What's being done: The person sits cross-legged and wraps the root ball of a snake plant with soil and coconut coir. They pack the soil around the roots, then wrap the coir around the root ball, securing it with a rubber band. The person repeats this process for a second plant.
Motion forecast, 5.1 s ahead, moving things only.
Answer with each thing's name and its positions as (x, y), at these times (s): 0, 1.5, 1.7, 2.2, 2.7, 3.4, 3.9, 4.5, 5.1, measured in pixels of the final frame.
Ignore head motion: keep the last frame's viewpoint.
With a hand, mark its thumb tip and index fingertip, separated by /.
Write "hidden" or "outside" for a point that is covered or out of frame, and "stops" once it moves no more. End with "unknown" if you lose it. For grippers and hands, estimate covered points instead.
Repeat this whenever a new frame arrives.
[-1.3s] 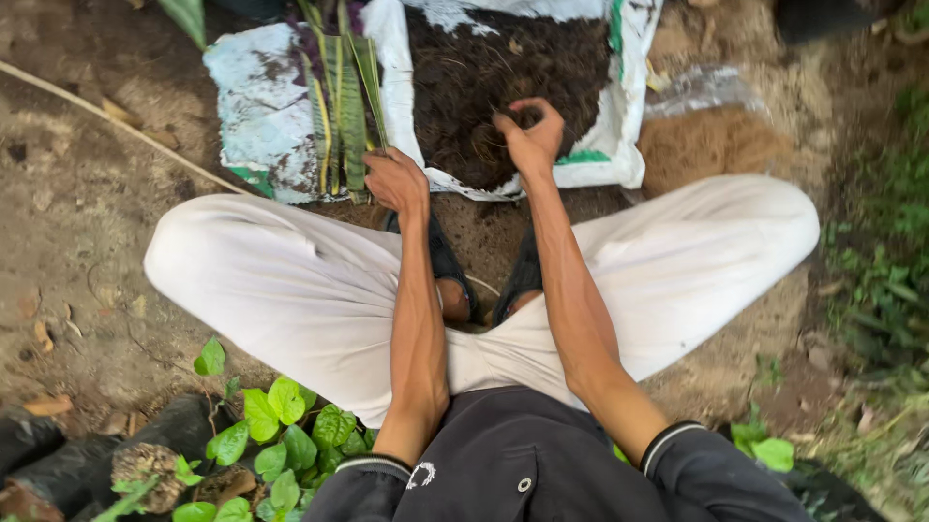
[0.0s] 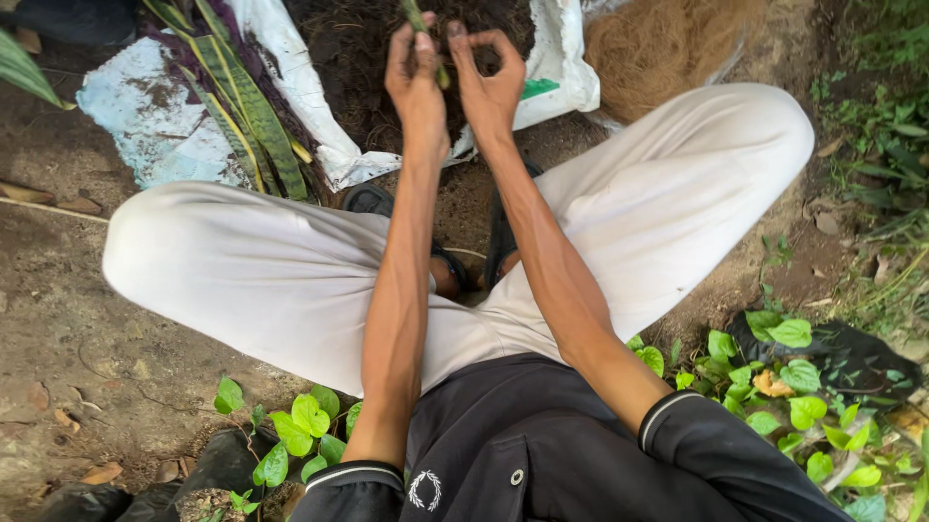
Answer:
snake plant leaf cutting: (417, 20) outside outside outside outside outside outside outside outside
clump of dark fibrous soil: hidden (459, 71) (456, 67) (452, 82) (449, 78) (443, 71) (428, 79) (422, 72) (443, 80)
left hand: (423, 39)/(429, 22) (433, 34)/(434, 22) (434, 38)/(437, 28) (431, 39)/(440, 29) (448, 42)/(466, 37) (407, 29)/(444, 35) (389, 34)/(421, 66) (386, 36)/(396, 29) (433, 49)/(430, 20)
right hand: (456, 37)/(460, 47) (490, 47)/(461, 63) (485, 41)/(472, 78) (473, 48)/(459, 73) (473, 52)/(448, 52) (457, 45)/(438, 38) (454, 48)/(457, 62) (406, 86)/(421, 57) (417, 86)/(431, 49)

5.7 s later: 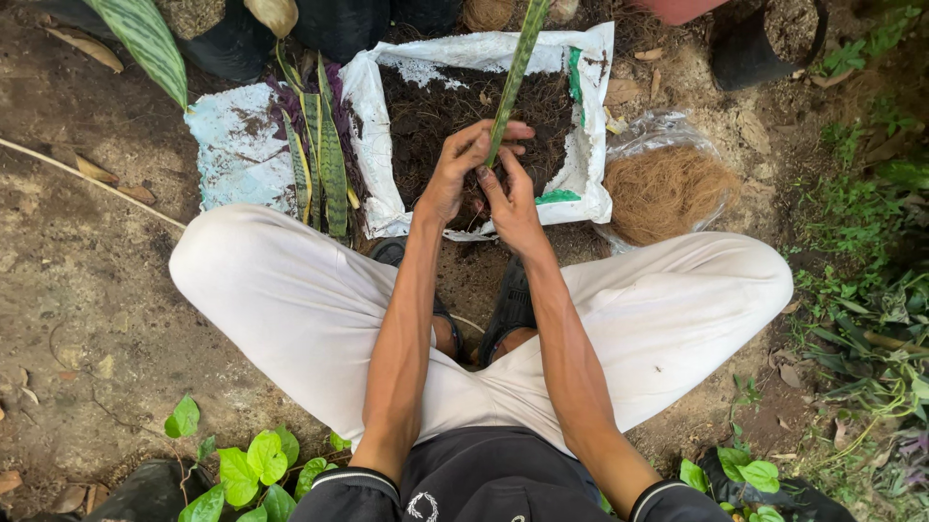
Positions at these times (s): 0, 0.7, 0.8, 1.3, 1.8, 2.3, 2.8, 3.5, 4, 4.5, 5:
snake plant leaf cutting: (518, 67) (410, 74) (403, 75) (414, 72) (444, 56) (427, 67) (484, 70) (366, 93) (354, 102) (434, 72) (415, 62)
clump of dark fibrous soil: (485, 177) (510, 166) (510, 166) (497, 179) (489, 172) (495, 160) (507, 154) hidden hidden (490, 153) (483, 162)
left hand: (483, 133)/(520, 125) (492, 127)/(514, 129) (488, 123)/(509, 132) (496, 128)/(508, 135) (502, 137)/(505, 136) (482, 104)/(489, 132) (515, 132)/(512, 139) (427, 114)/(441, 142) (431, 119)/(452, 135) (484, 136)/(488, 120) (464, 123)/(474, 146)
right hand: (480, 170)/(480, 148) (489, 165)/(506, 155) (491, 164)/(502, 155) (496, 163)/(492, 156) (492, 167)/(488, 159) (504, 146)/(484, 151) (567, 120)/(505, 133) (462, 199)/(460, 164) (481, 158)/(494, 145) (497, 143)/(509, 138) (496, 147)/(503, 127)

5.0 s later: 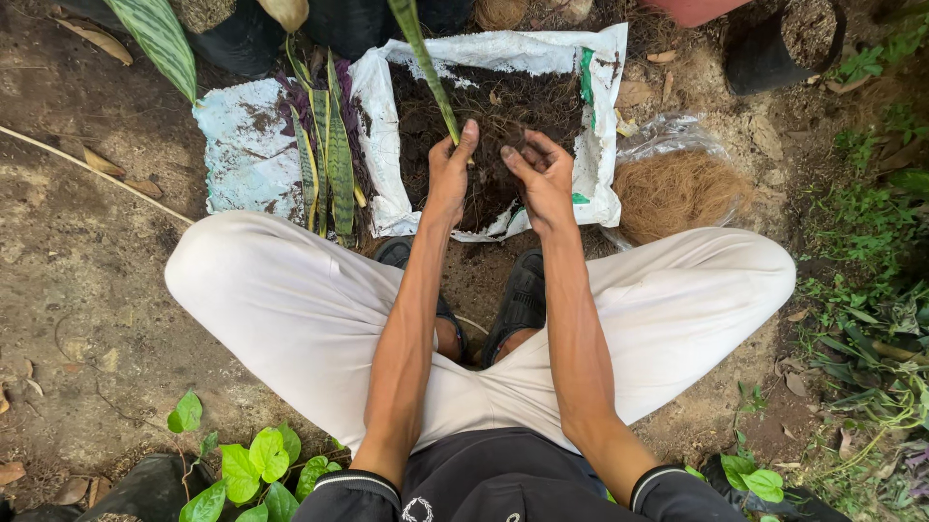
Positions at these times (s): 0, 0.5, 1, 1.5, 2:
clump of dark fibrous soil: (491, 167) (502, 161) (557, 155) (563, 161) (493, 171)
left hand: (473, 128)/(482, 151) (489, 137)/(484, 158) (489, 136)/(486, 141) (487, 136)/(496, 126) (489, 137)/(499, 125)
right hand: (505, 153)/(512, 133) (514, 146)/(517, 139) (563, 143)/(570, 130) (571, 148)/(580, 129) (499, 164)/(500, 134)

